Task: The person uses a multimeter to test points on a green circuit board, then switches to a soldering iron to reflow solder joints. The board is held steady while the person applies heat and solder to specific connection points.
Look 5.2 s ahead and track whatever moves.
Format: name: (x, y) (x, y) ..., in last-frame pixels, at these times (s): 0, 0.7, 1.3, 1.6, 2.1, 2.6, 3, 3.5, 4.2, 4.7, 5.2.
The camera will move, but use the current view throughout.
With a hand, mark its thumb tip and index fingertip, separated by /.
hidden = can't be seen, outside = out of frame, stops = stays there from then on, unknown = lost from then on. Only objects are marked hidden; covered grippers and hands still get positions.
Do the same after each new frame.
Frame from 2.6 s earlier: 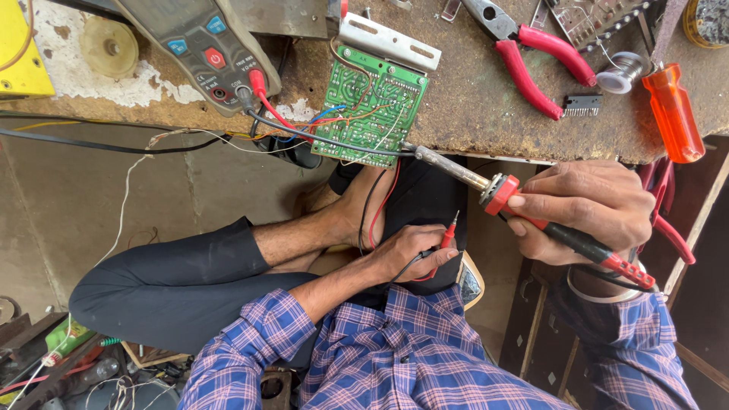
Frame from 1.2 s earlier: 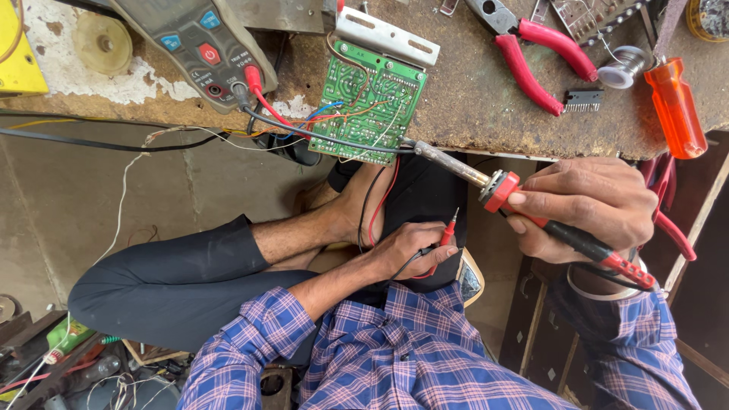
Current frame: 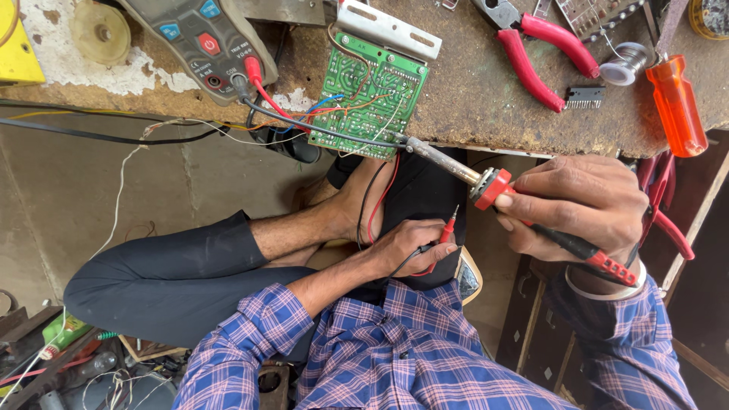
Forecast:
red and black soldering iron: (494, 190) (553, 172) outside (678, 111) (497, 191) (485, 192) (489, 195) (488, 195) (486, 196) (486, 191) (490, 192)
right hand: (496, 206)/(504, 196) (573, 183)/(582, 169) outside outside/(713, 107) (506, 210)/(518, 195) (492, 208)/(502, 196) (493, 211)/(505, 199) (490, 211)/(502, 203) (487, 208)/(495, 203) (489, 207)/(500, 195) (493, 211)/(504, 199)

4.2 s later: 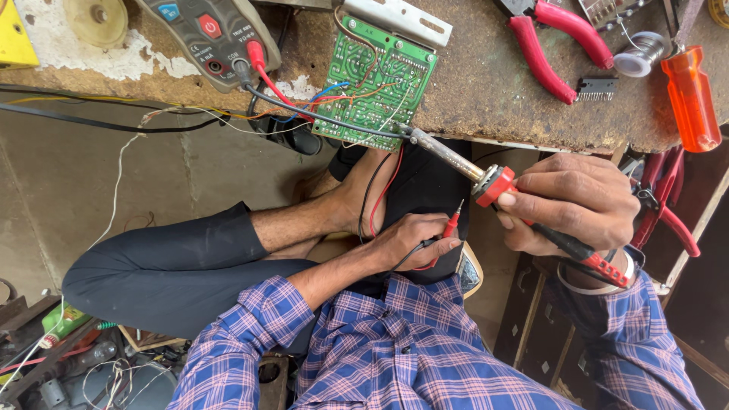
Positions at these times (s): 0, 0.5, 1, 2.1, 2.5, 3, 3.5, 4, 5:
right hand: (497, 201)/(507, 195) (500, 199)/(512, 187) (503, 203)/(516, 191) (497, 203)/(508, 194) (496, 204)/(507, 193) (494, 205)/(506, 191) (488, 211)/(502, 196) (487, 209)/(500, 196) (508, 201)/(524, 187)

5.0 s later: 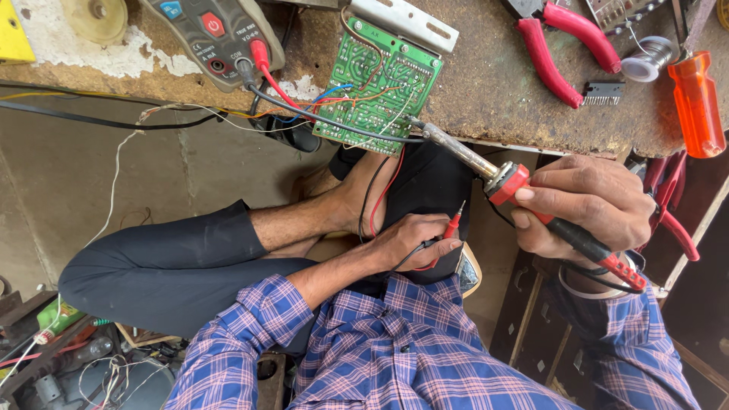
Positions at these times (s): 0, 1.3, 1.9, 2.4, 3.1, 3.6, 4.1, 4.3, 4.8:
red and black soldering iron: (509, 186) (510, 181) (510, 178) (512, 177) outside (694, 90) (541, 144) (528, 151) (495, 168)
right hand: (513, 203)/(529, 190) (513, 199)/(531, 183) (513, 198)/(532, 180) (518, 196)/(536, 180) outside outside/(726, 113) (550, 163)/(566, 136) (536, 174)/(549, 147) (498, 186)/(508, 174)

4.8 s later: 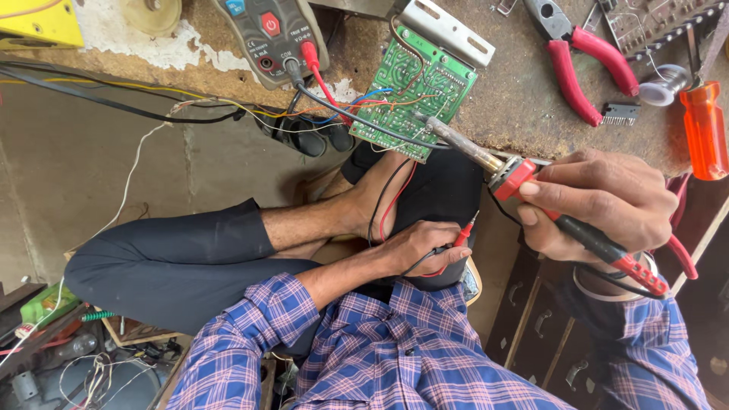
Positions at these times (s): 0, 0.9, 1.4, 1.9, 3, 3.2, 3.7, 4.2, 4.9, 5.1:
red and black soldering iron: (516, 180) (510, 183) (513, 185) (512, 185) (510, 177) (538, 179) (535, 175) (530, 177) stops
right hand: (518, 197)/(530, 186) (513, 202)/(523, 189) (517, 201)/(526, 191) (514, 201)/(523, 190) (517, 197)/(530, 183) (543, 194)/(554, 181) (539, 190)/(554, 179) (536, 192)/(548, 181) (530, 199)/(544, 188) (533, 199)/(547, 188)

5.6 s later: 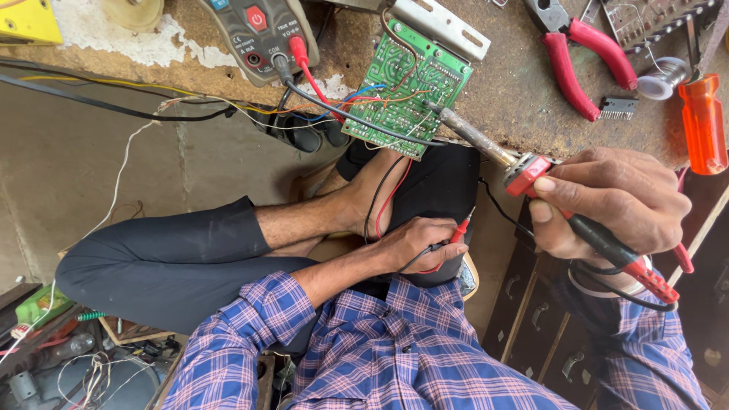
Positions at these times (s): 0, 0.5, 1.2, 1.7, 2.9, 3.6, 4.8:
red and black soldering iron: (529, 177) (531, 178) (529, 182) hidden (578, 177) (514, 184) (515, 181)
right hand: (529, 198)/(545, 186) (528, 198)/(545, 185) (532, 202)/(546, 192) outside (596, 195)/(598, 180) (517, 204)/(533, 190) (518, 204)/(533, 186)

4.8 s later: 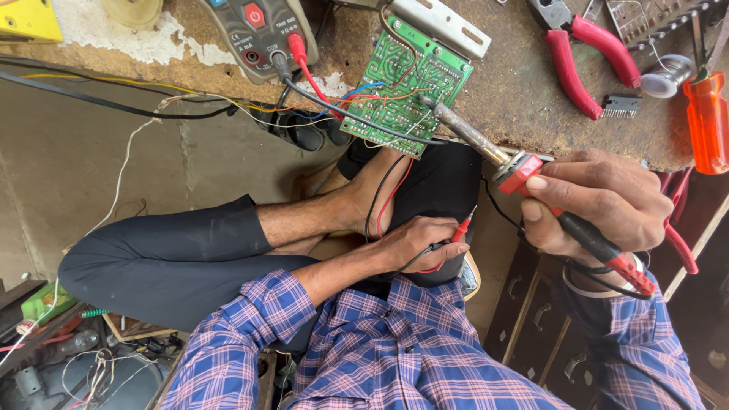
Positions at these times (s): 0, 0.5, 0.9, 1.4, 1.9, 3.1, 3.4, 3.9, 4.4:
red and black soldering iron: (521, 175) (515, 175) (520, 175) (520, 175) (520, 173) (532, 147) (535, 139) (507, 178) (509, 180)
right hand: (524, 199)/(539, 181) (517, 197)/(533, 183) (517, 196)/(536, 183) (518, 197)/(534, 182) (519, 194)/(536, 180) (562, 156)/(562, 144) (575, 144)/(567, 133) (508, 196)/(518, 187) (508, 200)/(524, 191)

